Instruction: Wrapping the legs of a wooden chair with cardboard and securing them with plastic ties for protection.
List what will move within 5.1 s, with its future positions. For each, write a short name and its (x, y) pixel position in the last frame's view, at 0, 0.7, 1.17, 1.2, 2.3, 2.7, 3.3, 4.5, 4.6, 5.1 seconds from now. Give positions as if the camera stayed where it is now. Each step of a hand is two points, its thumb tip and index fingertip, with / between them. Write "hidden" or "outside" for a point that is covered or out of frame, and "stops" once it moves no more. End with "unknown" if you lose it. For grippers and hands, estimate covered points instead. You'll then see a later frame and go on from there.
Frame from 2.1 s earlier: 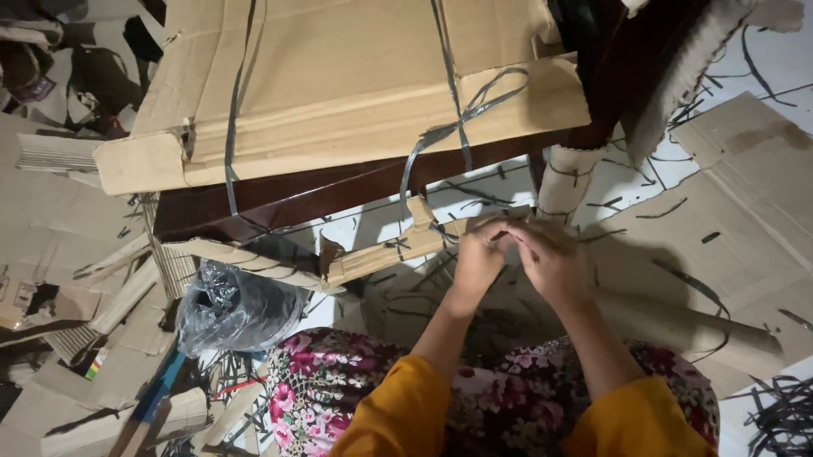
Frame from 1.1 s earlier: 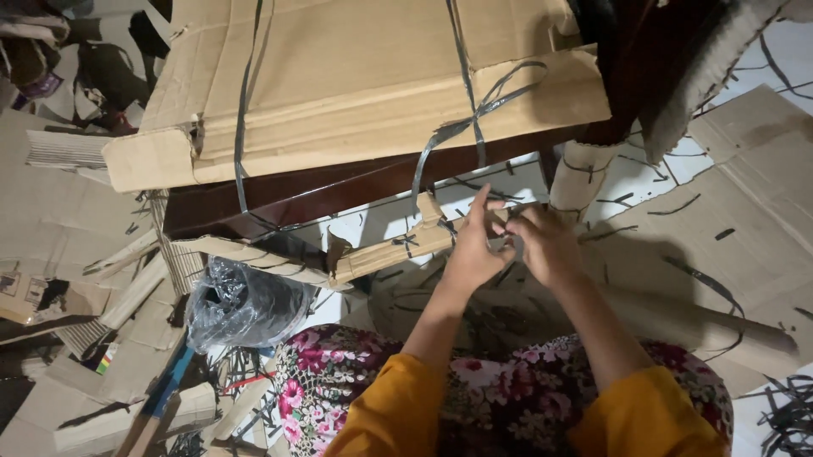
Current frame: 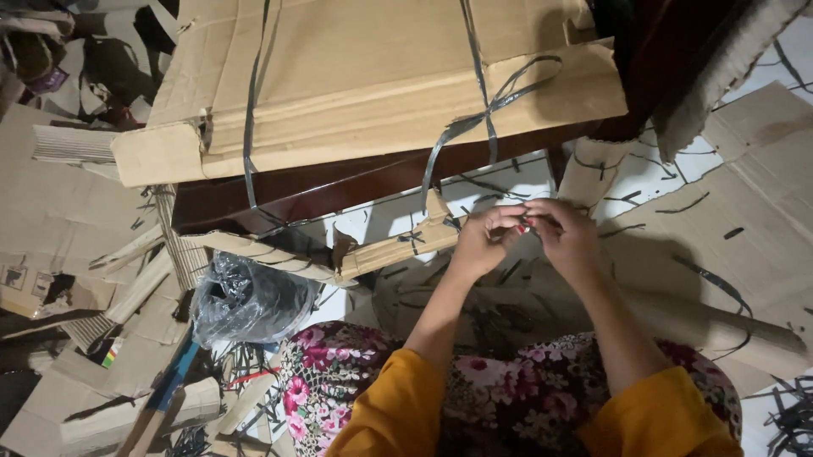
black plastic tie: (525, 223) (514, 220) (513, 219) (513, 219) (517, 221) (520, 218) (523, 213) (517, 220) (516, 218) (507, 224)
left hand: (519, 232)/(522, 212) (502, 203)/(495, 196) (502, 205)/(499, 202) (504, 203)/(497, 202) (515, 207)/(511, 212) (519, 214)/(523, 211) (518, 213)/(516, 210) (510, 204)/(497, 217) (509, 201)/(496, 214) (506, 271)/(505, 267)
right hand: (531, 217)/(528, 206) (539, 245)/(534, 233) (516, 248)/(520, 248) (516, 249)/(521, 248) (520, 243)/(521, 241) (526, 230)/(527, 230) (523, 214)/(532, 214) (537, 237)/(534, 234) (535, 240)/(532, 237) (516, 255)/(514, 252)

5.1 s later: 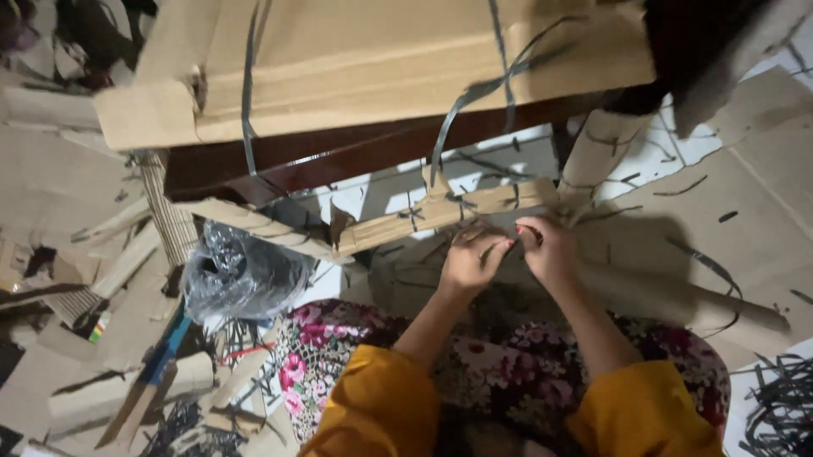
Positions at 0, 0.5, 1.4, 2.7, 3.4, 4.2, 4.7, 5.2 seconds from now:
scissors with black handles: hidden (481, 270) (453, 271) (534, 278) (520, 246) (529, 253) (563, 260) (534, 260)
left hand: (512, 245)/(511, 242) (491, 334)/(490, 334) (460, 285)/(457, 290) (506, 217)/(498, 213) (499, 213)/(492, 213) (489, 213)/(492, 217) (519, 217)/(519, 207) (502, 203)/(495, 205)
right hand: (521, 232)/(519, 228) (508, 291)/(510, 291) (489, 286)/(498, 275) (547, 302)/(548, 306) (520, 258)/(538, 300) (545, 284)/(564, 306) (621, 307)/(581, 291) (548, 289)/(563, 315)

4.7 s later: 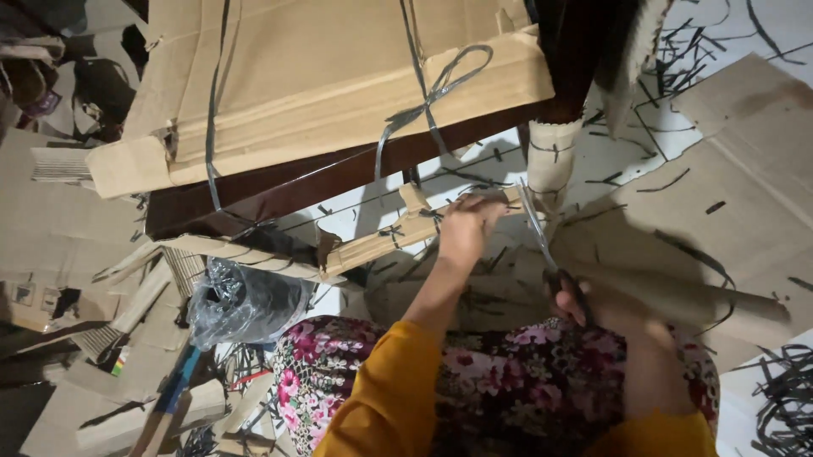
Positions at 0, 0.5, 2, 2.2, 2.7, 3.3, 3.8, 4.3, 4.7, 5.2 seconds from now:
scissors with black handles: (547, 255) (522, 258) (473, 267) hidden hidden hidden hidden hidden hidden hidden
short black plastic strip: hidden hidden hidden hidden (391, 278) (361, 264) (363, 261) (373, 264) (381, 266) (361, 267)
left hand: (500, 215)/(499, 206) (480, 203)/(475, 205) (502, 352)/(478, 354) (487, 340)/(468, 343) (381, 296)/(390, 283) (357, 285)/(367, 288) (358, 287)/(366, 284) (377, 279)/(371, 271) (390, 270)/(397, 265) (361, 278)/(365, 271)
right hand: (609, 297)/(568, 284) (537, 285)/(556, 311) (471, 264)/(469, 256) (482, 265)/(485, 268) (397, 263)/(399, 265) (354, 237)/(353, 236) (350, 242)/(373, 238) (344, 244)/(378, 239) (350, 256)/(357, 240) (357, 260)/(342, 247)

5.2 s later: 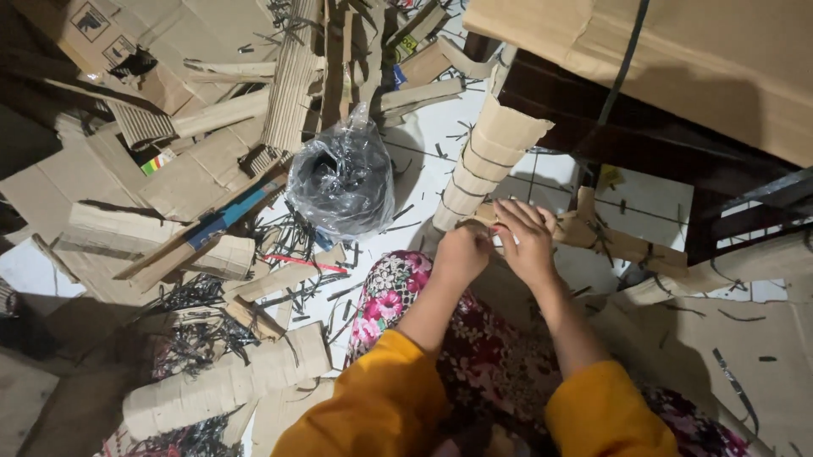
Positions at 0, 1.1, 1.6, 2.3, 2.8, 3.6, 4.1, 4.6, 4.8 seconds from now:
short black plastic strip: (492, 234) (547, 261) hidden hidden hidden hidden hidden hidden hidden
long black plastic tie: hidden hidden hidden (530, 296) (521, 282) (517, 259) (521, 254) stops
left hand: (486, 244)/(486, 238) (503, 271)/(505, 272) (486, 277)/(483, 286) (532, 269)/(537, 262) (520, 239)/(511, 234) (511, 239)/(518, 230) (519, 242)/(519, 232) (520, 249)/(520, 239) (520, 249)/(519, 240)
right hand: (492, 225)/(492, 206) (544, 260)/(544, 256) (544, 297)/(548, 291) (524, 309)/(532, 307) (520, 317)/(532, 308) (522, 243)/(527, 237) (520, 249)/(529, 244) (520, 253)/(531, 248) (526, 254)/(531, 244)

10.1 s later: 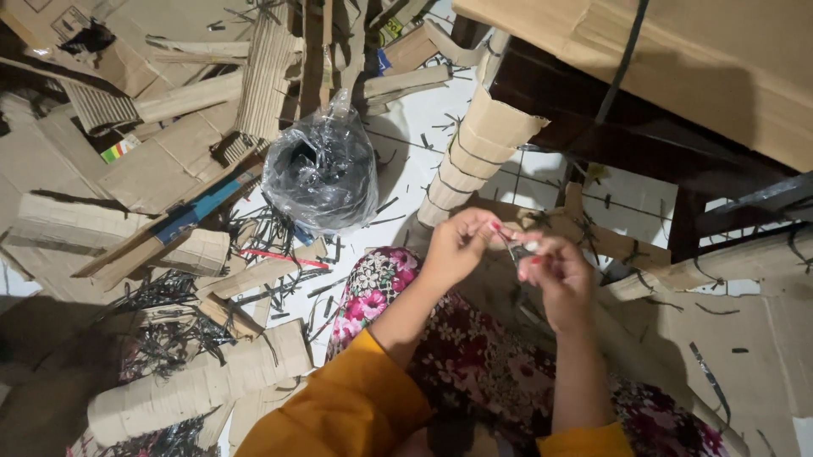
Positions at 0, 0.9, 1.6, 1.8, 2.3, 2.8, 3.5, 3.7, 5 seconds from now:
long black plastic tie: (513, 253) (557, 291) (521, 261) (514, 232) (471, 226) (473, 228) (478, 218) (473, 219) (477, 228)
left hand: (494, 222)/(501, 223) (470, 282)/(463, 285) (503, 277)/(494, 252) (492, 286)/(509, 265) (467, 241)/(469, 241) (476, 258)/(469, 259) (480, 256)/(472, 249) (482, 251)/(468, 244) (484, 276)/(471, 282)
right hand: (535, 254)/(538, 254) (595, 263)/(586, 269) (552, 297)/(542, 275) (515, 232)/(525, 220) (470, 199)/(472, 197) (479, 208)/(481, 191) (493, 205)/(503, 182) (478, 215)/(488, 201) (484, 188)/(488, 203)

